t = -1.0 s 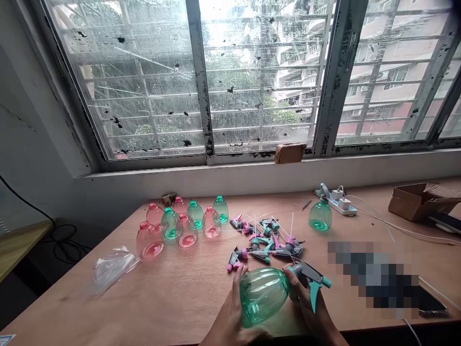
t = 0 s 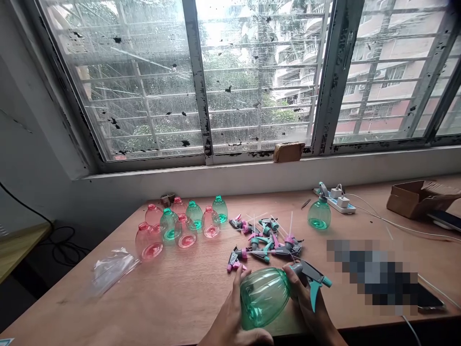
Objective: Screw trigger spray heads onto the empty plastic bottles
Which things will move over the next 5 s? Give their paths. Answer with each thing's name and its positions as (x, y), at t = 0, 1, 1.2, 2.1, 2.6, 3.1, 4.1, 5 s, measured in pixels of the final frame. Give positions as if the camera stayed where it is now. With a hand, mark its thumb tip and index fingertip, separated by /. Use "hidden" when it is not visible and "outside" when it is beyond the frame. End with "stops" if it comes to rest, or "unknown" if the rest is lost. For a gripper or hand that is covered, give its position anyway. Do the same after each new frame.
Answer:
green plastic bottle: (264, 296) (280, 305) (284, 293) (332, 224) (338, 212) (334, 214) stops
teal and grey spray head: (310, 275) (346, 291) (353, 279) (389, 221) (348, 195) (342, 195) stops
pink and grey spray head: (291, 244) (291, 244) (291, 244) (291, 244) (291, 244) (291, 244) (293, 251) (303, 257)
left hand: (272, 343)/(242, 263) (297, 341)/(263, 278) (304, 322)/(263, 268) (255, 320)/(260, 297) (257, 329)/(263, 309) (258, 339)/(262, 312) (242, 299)/(240, 269) (218, 219)/(214, 213)
right hand: (285, 269)/(288, 274) (309, 267)/(308, 274) (317, 257)/(313, 264) (337, 216)/(358, 210) (339, 203)/(344, 202) (335, 215)/(363, 209) (289, 258)/(288, 247) (308, 261)/(302, 247)

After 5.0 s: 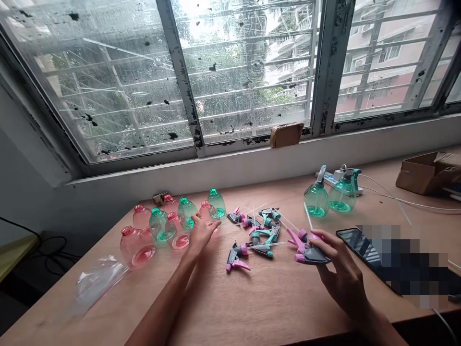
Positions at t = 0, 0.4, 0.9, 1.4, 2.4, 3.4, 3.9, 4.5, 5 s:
pink plastic bottle: (207, 215) (231, 219) (262, 295) (251, 291) (260, 294) (268, 287) stops
pink and grey spray head: (311, 252) (306, 214) (326, 243) (348, 252) (306, 268) (322, 265) (323, 267) (325, 270) (323, 271)
left hand: (214, 215)/(209, 210) (237, 228)/(227, 207) (270, 330)/(245, 277) (257, 303)/(239, 270) (254, 303)/(243, 265) (269, 322)/(243, 264) (269, 322)/(245, 265) (271, 328)/(246, 266) (270, 337)/(240, 263)
right hand: (317, 256)/(311, 242) (290, 214)/(296, 203) (322, 246)/(320, 257) (345, 248)/(324, 258) (293, 279)/(289, 271) (303, 262)/(294, 261) (298, 272)/(295, 260) (294, 273)/(296, 256) unknown

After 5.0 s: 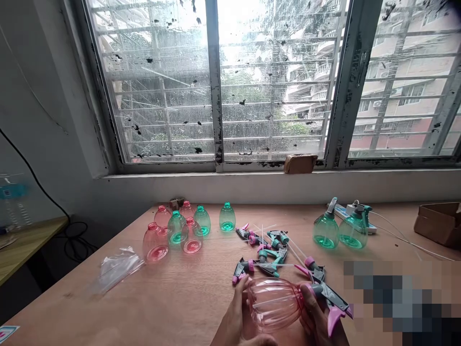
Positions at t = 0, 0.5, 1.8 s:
left hand: outside/(248, 273) (267, 342)/(251, 275) (264, 324)/(252, 277)

